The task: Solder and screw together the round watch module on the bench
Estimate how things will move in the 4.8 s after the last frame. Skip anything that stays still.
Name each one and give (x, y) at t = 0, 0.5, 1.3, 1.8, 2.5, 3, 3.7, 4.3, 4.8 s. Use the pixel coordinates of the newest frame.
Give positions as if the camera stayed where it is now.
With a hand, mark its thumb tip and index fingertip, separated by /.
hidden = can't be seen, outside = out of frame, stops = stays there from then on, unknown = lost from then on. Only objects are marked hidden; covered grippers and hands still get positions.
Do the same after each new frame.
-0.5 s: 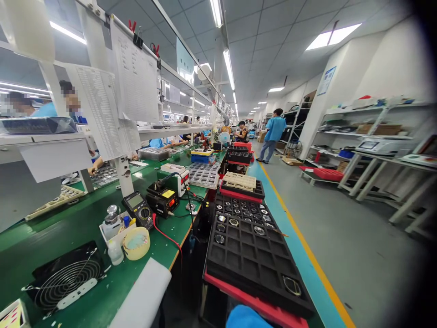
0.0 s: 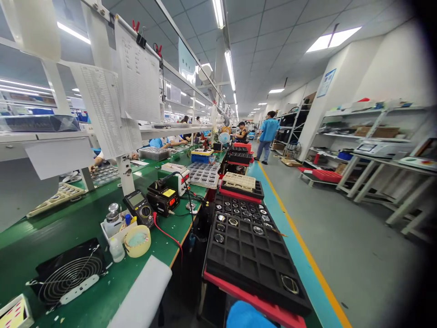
black tweezers: hidden hidden outside outside (35, 289) outside outside outside outside

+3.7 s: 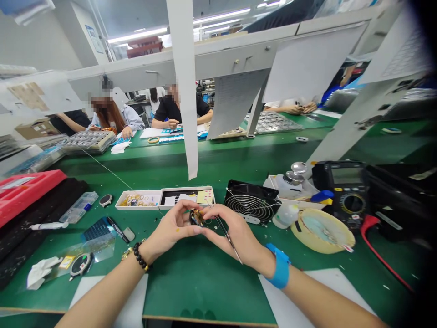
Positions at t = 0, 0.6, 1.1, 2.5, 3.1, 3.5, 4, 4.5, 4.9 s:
round watch module: (196, 217) (196, 220) (197, 221) (190, 215) (187, 212) stops
black tweezers: (229, 239) (227, 235) (226, 239) (236, 217) (226, 218) (226, 216) (226, 218) (223, 224) (224, 218)
left hand: (202, 229)/(199, 209) (203, 234)/(202, 206) (202, 236)/(202, 209) (189, 206)/(201, 210) (191, 210)/(197, 204) stops
right hand: (203, 228)/(205, 220) (208, 229)/(207, 220) (207, 230)/(208, 225) (211, 210)/(205, 209) (207, 215)/(202, 211) (207, 216)/(202, 211) (207, 213)/(202, 211) (203, 222)/(198, 222) (206, 216)/(200, 214)

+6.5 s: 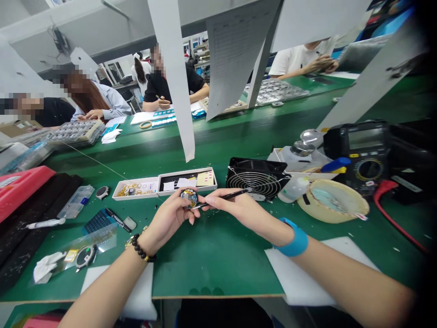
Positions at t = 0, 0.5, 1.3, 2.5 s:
black tweezers: (222, 199) (227, 197) (229, 200) (225, 214)
right hand: (206, 198)/(202, 203) (208, 195)/(202, 197) (208, 198)/(201, 199) (206, 210)/(197, 205)

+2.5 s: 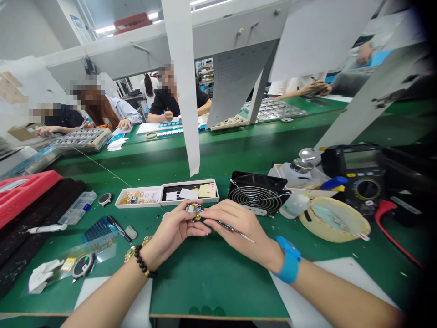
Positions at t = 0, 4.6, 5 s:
round watch module: (195, 212) hidden (226, 267)
black tweezers: (227, 227) (224, 213) (231, 214)
right hand: (209, 222)/(200, 217) (207, 213)/(205, 209) (212, 215)/(208, 216)

